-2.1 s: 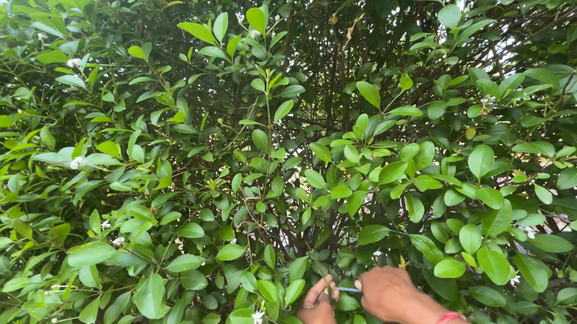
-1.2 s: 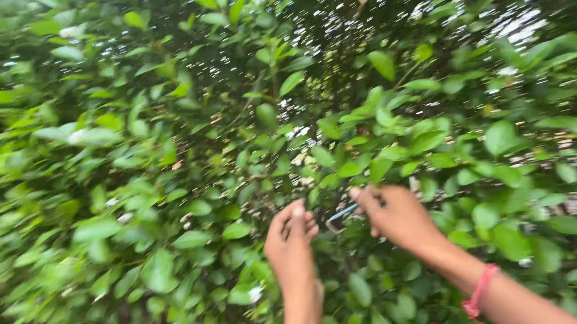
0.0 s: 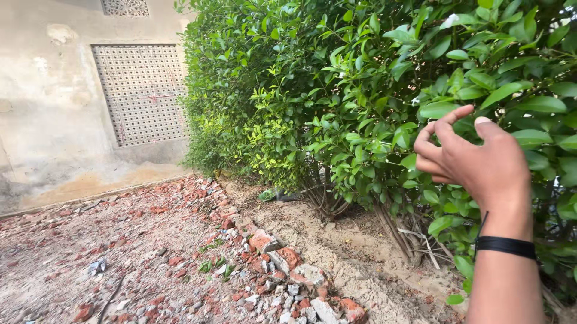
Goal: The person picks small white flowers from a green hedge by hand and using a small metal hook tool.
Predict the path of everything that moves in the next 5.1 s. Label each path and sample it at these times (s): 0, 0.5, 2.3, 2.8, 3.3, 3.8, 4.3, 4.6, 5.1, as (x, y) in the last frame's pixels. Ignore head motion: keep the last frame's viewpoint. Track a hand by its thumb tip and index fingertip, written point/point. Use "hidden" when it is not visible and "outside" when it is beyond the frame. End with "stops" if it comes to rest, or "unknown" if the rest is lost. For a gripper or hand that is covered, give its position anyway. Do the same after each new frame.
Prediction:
left hand: (485, 123)/(470, 116) (550, 109)/(528, 97) unknown

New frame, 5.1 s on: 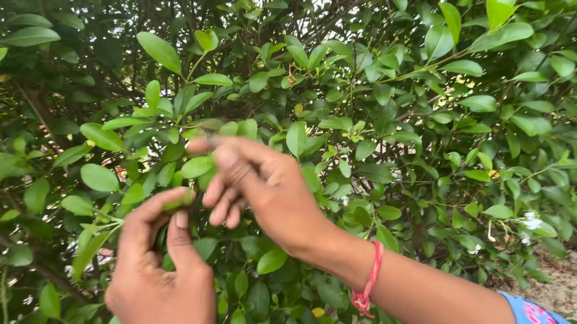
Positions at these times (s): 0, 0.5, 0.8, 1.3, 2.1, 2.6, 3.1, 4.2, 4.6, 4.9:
small metal hook tool with blue handle: (210, 140) (190, 158) (231, 144) (220, 170) (224, 186) (219, 188) (239, 180) (258, 220) (258, 203) (255, 199)
left hand: (181, 213)/(168, 188) (197, 217)/(142, 189) (207, 222)/(127, 186) (208, 224)/(151, 187) (209, 222)/(173, 193) (207, 221)/(170, 196) (194, 219)/(160, 200) (191, 226)/(160, 205) (192, 223)/(157, 200) (174, 242)/(93, 240)
right hand: (222, 164)/(196, 155) (210, 181)/(189, 164) (233, 166)/(216, 156) (235, 182)/(218, 177) (226, 195)/(219, 189) (229, 206)/(216, 190) (240, 196)/(236, 201) (205, 218)/(208, 218) (228, 220)/(226, 239) (242, 208)/(241, 213)

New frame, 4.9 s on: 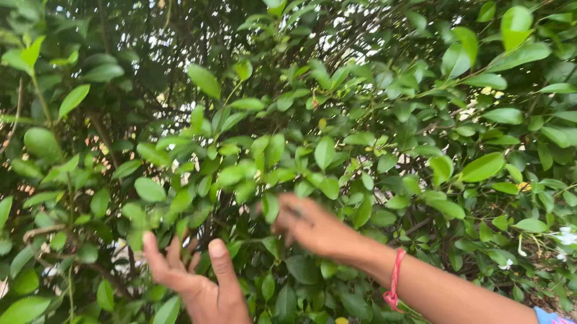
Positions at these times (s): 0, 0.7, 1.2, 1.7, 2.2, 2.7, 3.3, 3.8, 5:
small metal hook tool with blue handle: (289, 203) (284, 184) (238, 195) outside outside outside outside outside outside
left hand: (217, 242)/(147, 239) (160, 222)/(120, 202) (195, 202)/(134, 177) outside outside outside outside outside outside
right hand: (275, 212)/(273, 216) (253, 130)/(246, 79) (192, 188)/(170, 205) (111, 321)/(102, 272) outside outside outside outside outside

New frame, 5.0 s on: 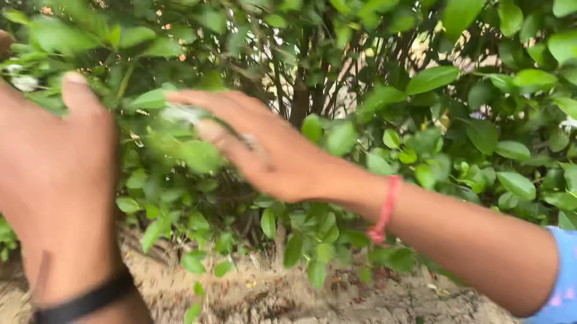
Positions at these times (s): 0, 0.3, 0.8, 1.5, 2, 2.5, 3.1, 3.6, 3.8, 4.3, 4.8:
small metal hook tool with blue handle: (251, 141) (160, 119) (106, 130) (108, 183) (34, 143) (88, 139) (112, 169) (47, 205) outside outside (77, 123)
left hand: (86, 91)/(16, 73) (131, 123)/(75, 109) (90, 208)/(2, 198) (66, 222)/outside (26, 218)/(34, 220) outside (82, 149)/(106, 151) (116, 142)/(105, 124) (24, 145)/(22, 132) outside (90, 152)/(92, 146)
right hand: (210, 132)/(183, 95) (109, 107)/(117, 123) (86, 125)/(85, 116) (34, 193)/(40, 216) outside (0, 118)/outside (69, 147)/(14, 111) outside outside outside (41, 145)/(57, 130)

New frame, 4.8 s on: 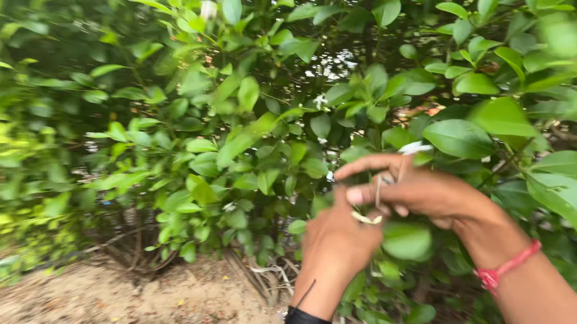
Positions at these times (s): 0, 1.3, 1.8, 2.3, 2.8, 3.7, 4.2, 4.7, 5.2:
small metal hook tool with blue handle: (382, 181) (371, 174) (373, 175) (388, 167) (395, 166) (357, 200) (342, 202) (342, 196) (344, 193)
left hand: (374, 212)/(350, 200) (330, 175)/(327, 168) (335, 164)/(333, 162) (344, 163)/(348, 167) (289, 166)/(288, 163) (325, 221)/(321, 214) (340, 233)/(340, 220) (342, 235)/(343, 225) (346, 208)/(343, 205)
right hand: (348, 196)/(338, 179) (349, 162)/(338, 165) (364, 164)/(336, 136) (364, 142)/(347, 126) (360, 135)/(342, 118) (339, 196)/(320, 170) (330, 197)/(318, 169) (334, 190)/(319, 169) (344, 197)/(324, 166)

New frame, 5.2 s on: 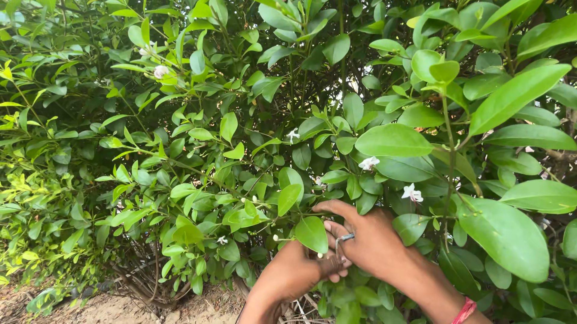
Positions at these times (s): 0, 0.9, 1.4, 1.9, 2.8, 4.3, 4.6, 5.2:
small metal hook tool with blue handle: (343, 238) (328, 210) (391, 136) (364, 155) (321, 185) (379, 135) (366, 144) (368, 144)
left hand: (345, 259)/(343, 253) (315, 204)/(316, 194) (393, 175)/(347, 129) (449, 231)/(444, 189) (346, 187)/(334, 172) (370, 204)/(373, 195) (368, 207)/(371, 189) (371, 198)/(376, 193)
right hand: (345, 243)/(319, 207) (326, 219)/(318, 183) (423, 163)/(405, 113) unknown

